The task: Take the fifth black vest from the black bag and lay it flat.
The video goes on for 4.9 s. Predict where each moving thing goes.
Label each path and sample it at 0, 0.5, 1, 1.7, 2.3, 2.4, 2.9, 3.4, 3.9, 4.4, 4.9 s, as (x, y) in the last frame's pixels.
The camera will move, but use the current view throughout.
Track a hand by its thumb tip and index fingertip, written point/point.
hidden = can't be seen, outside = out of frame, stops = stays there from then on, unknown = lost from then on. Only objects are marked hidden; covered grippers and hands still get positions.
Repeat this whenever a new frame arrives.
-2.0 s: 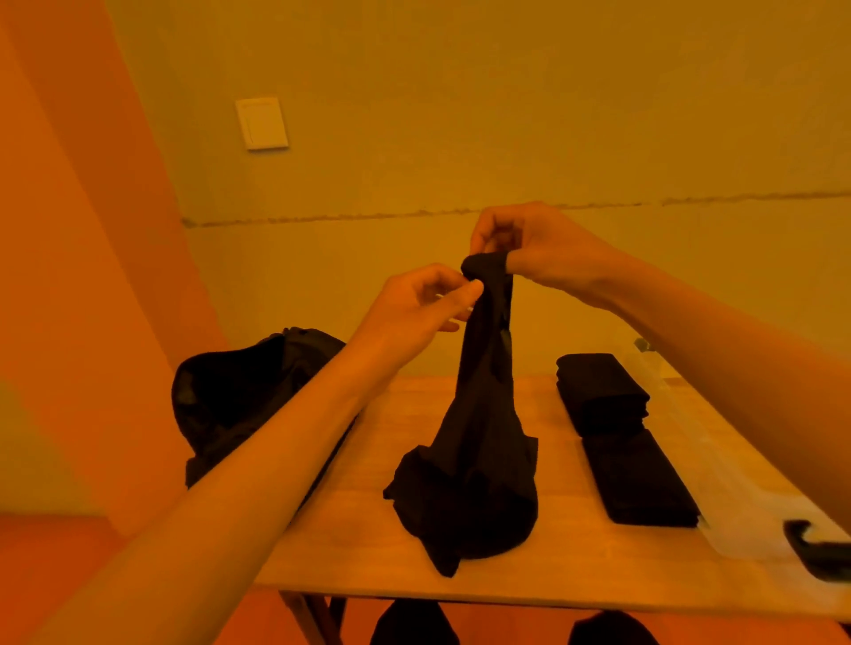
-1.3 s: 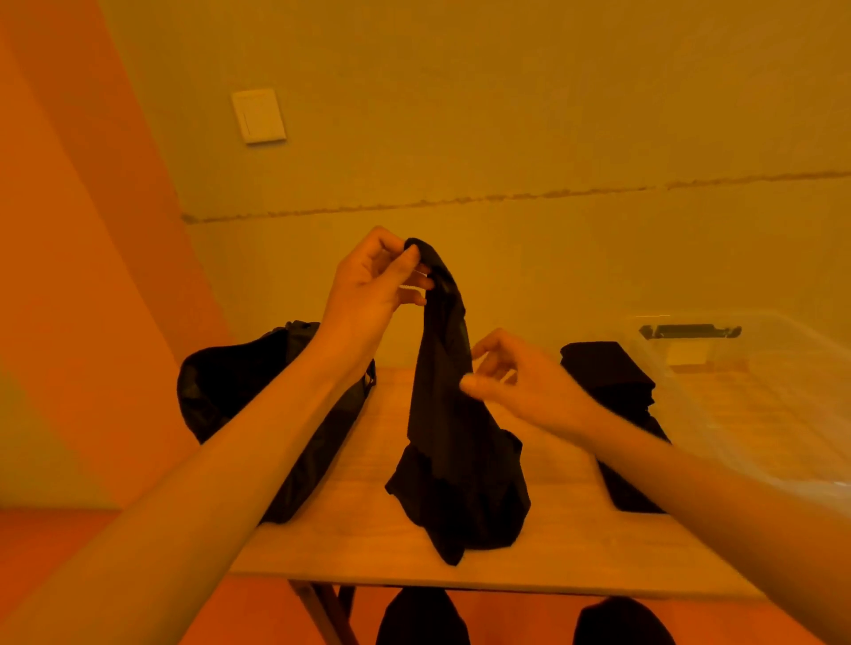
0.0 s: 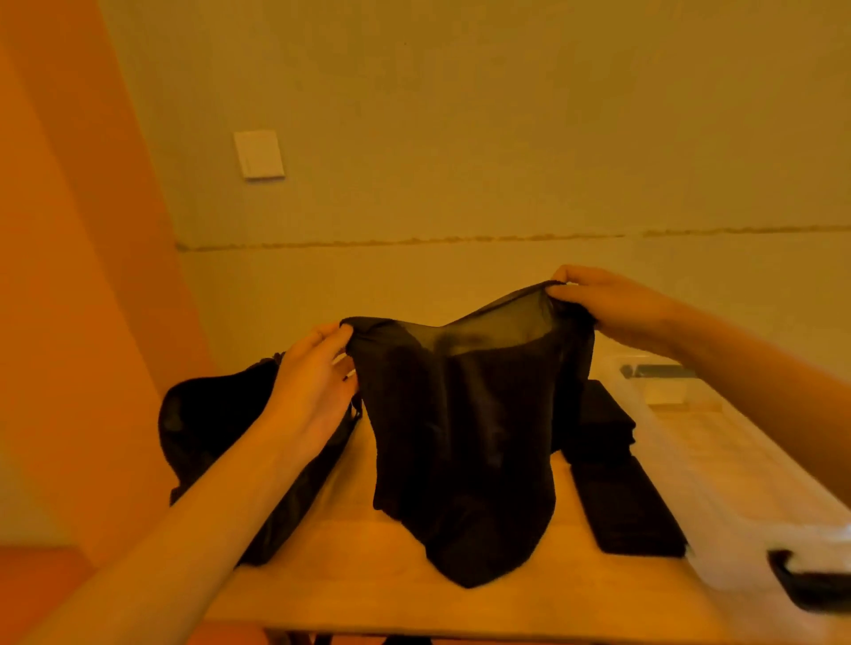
black sleeveless vest: (468, 432) (479, 451) (471, 417) (496, 482) (463, 434) (469, 423) (460, 432) (472, 484) (460, 489) (461, 520) (492, 522)
left hand: (353, 329)/(351, 332) (354, 362)/(357, 345) (321, 307)/(329, 312) (432, 472)/(439, 475) (360, 315)/(359, 333) (356, 306)/(353, 322) (349, 288)/(351, 305) (398, 420)/(372, 437) (387, 406)/(386, 426) (372, 464)/(372, 438) (482, 456)/(489, 453)
right hand: (547, 288)/(553, 304) (598, 322)/(572, 316) (608, 282)/(586, 296) (577, 320)/(555, 320) (551, 286)/(556, 291) (564, 257)/(566, 264) (563, 284)/(571, 296) (574, 348)/(571, 368) (558, 413)/(545, 412) (546, 478)/(544, 483) (514, 449)/(509, 448)

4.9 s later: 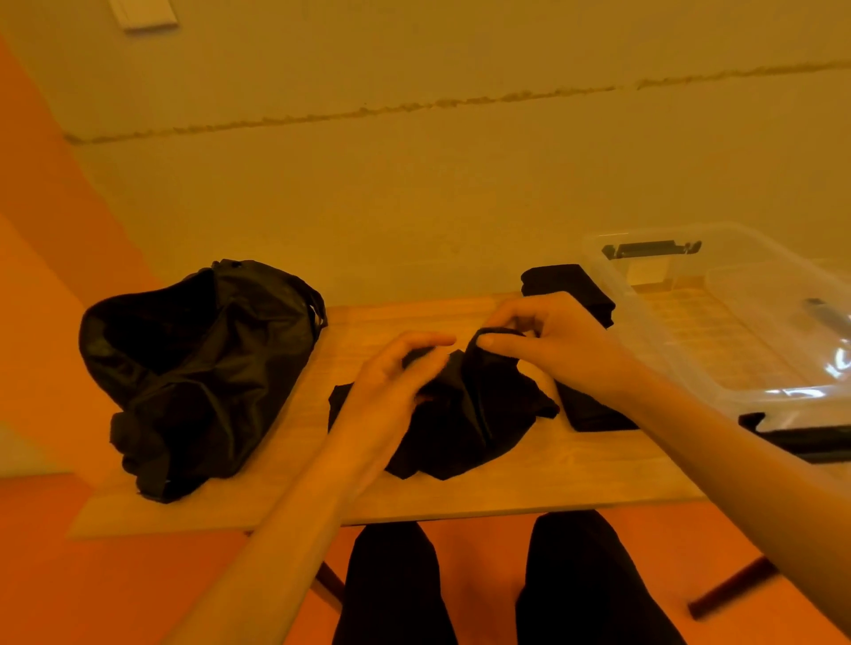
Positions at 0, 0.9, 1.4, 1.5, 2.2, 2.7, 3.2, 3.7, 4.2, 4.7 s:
black sleeveless vest: (459, 415) (463, 410) (461, 397) (463, 400) (435, 343) (381, 215) (349, 98) (358, 60) (374, 44) (313, 78)
left hand: (445, 348)/(454, 344) (432, 348)/(425, 349) (430, 338)/(422, 345) (435, 345)/(429, 350) (311, 203)/(319, 191) outside outside outside outside outside
right hand: (482, 338)/(476, 337) (483, 352)/(475, 352) (513, 301)/(516, 320) (505, 299)/(508, 320) (545, 190)/(528, 163) outside outside outside outside outside

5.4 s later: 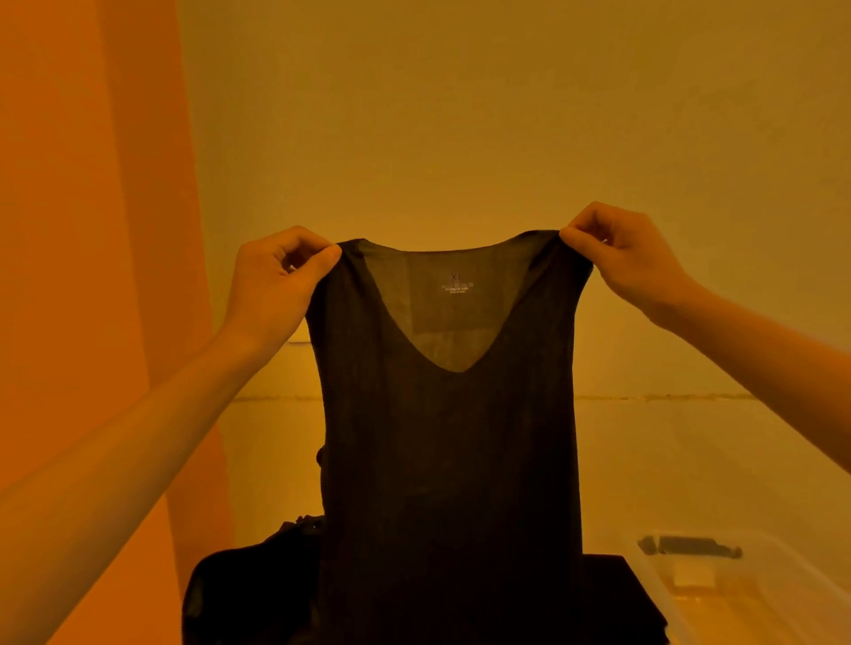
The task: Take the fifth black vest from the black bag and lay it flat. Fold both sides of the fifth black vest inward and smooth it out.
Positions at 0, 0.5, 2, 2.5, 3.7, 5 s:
black sleeveless vest: (449, 492) (456, 577) outside outside outside outside
left hand: (335, 244)/(342, 250) (284, 252)/(292, 265) (422, 495)/(415, 500) (470, 615)/(448, 583) outside outside
right hand: (563, 228)/(562, 242) (636, 217)/(632, 233) (523, 502)/(528, 502) (485, 611)/(488, 592) outside outside

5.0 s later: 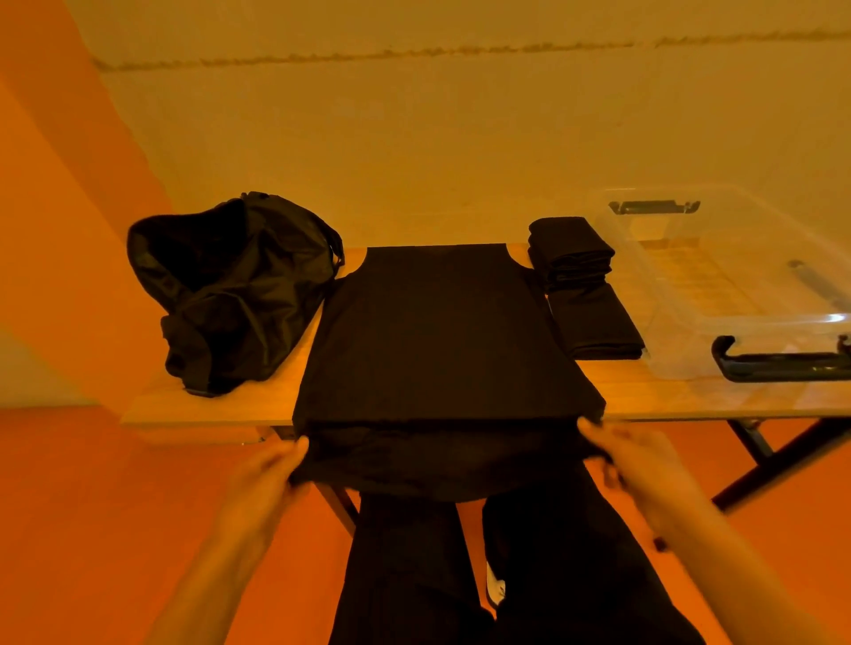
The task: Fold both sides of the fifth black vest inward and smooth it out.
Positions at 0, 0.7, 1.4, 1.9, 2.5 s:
black sleeveless vest: (445, 359) (444, 368) (445, 369) (449, 381) (444, 388)
left hand: (309, 438)/(318, 445) (310, 482)/(320, 495) (296, 474)/(305, 492) (295, 489)/(297, 492) (278, 511)/(294, 518)
right hand: (577, 423)/(578, 439) (584, 478)/(589, 496) (602, 470)/(610, 483) (608, 478)/(612, 485) (626, 498)/(614, 489)

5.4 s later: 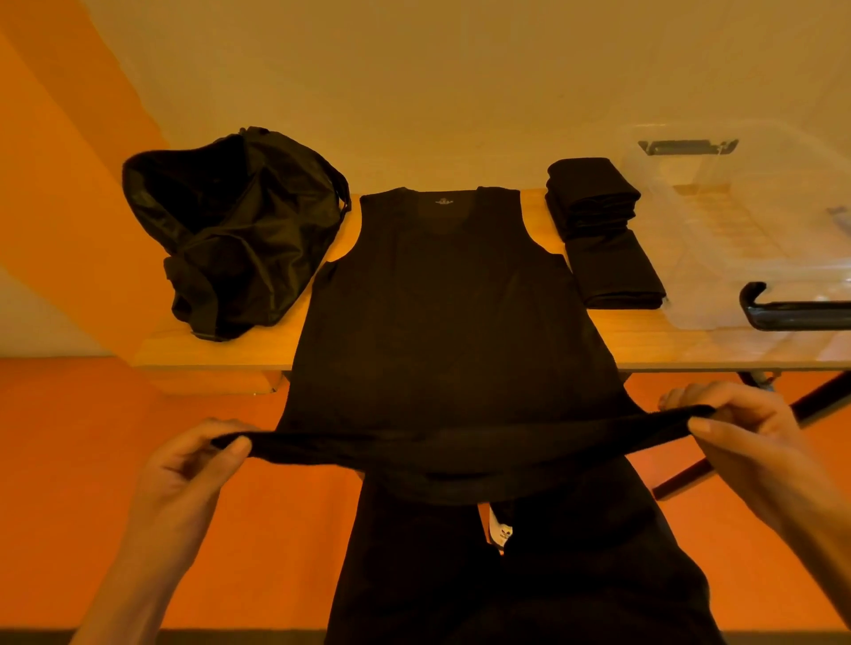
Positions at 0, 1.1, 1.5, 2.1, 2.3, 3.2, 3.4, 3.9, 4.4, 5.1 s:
black sleeveless vest: (452, 348) (445, 270) (444, 257) (449, 259) (450, 252) (455, 289) (450, 291) (455, 308) (451, 307) (453, 297)
left hand: (247, 437)/(256, 431) (295, 213)/(299, 217) (316, 177)/(315, 175) (344, 178)/(338, 170) (416, 232)/(404, 208) (426, 334)/(400, 303) (376, 259)/(367, 241) (389, 239)/(388, 239) (398, 232)/(392, 237) (410, 256)/(385, 228)
right hand: (685, 423)/(685, 418) (592, 203)/(587, 213) (567, 180)/(568, 190) (547, 173)/(558, 167) (514, 234)/(511, 215) (501, 339)/(521, 305) (468, 278)/(470, 252) (471, 248)/(468, 239) (447, 243)/(449, 233) (491, 251)/(513, 227)

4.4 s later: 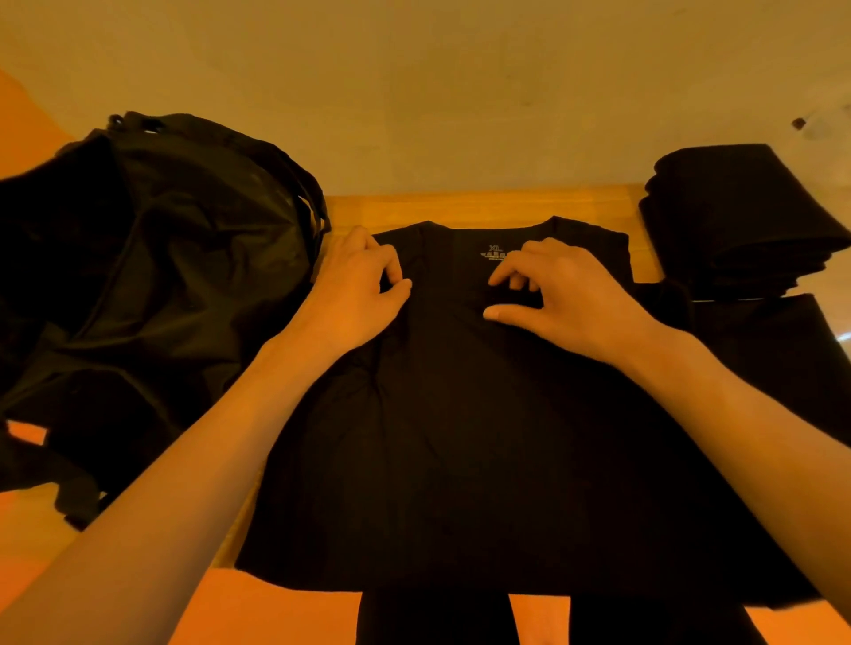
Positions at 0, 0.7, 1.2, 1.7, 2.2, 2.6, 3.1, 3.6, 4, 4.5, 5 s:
black sleeveless vest: (492, 412) (498, 411) (496, 409) (501, 406) (469, 415) (464, 419) (473, 413) (473, 435) (484, 424) (487, 433) (480, 417)
left hand: (406, 278)/(396, 285) (428, 349)/(384, 285) (394, 348)/(347, 292) (343, 382)/(299, 322) (362, 474)/(317, 389) (336, 508)/(292, 426) (400, 442)/(360, 362) (431, 440)/(394, 352) (633, 379)/(650, 318) (613, 384)/(608, 303) (381, 407)/(328, 335)
right hand: (486, 310)/(488, 284) (561, 329)/(593, 272) (573, 346)/(598, 286) (404, 361)/(427, 291) (304, 345)/(296, 296) (296, 337)/(290, 284) (568, 438)/(586, 364) (585, 472)/(604, 385) (633, 506)/(653, 415) (626, 507)/(655, 420) (556, 395)/(578, 325)

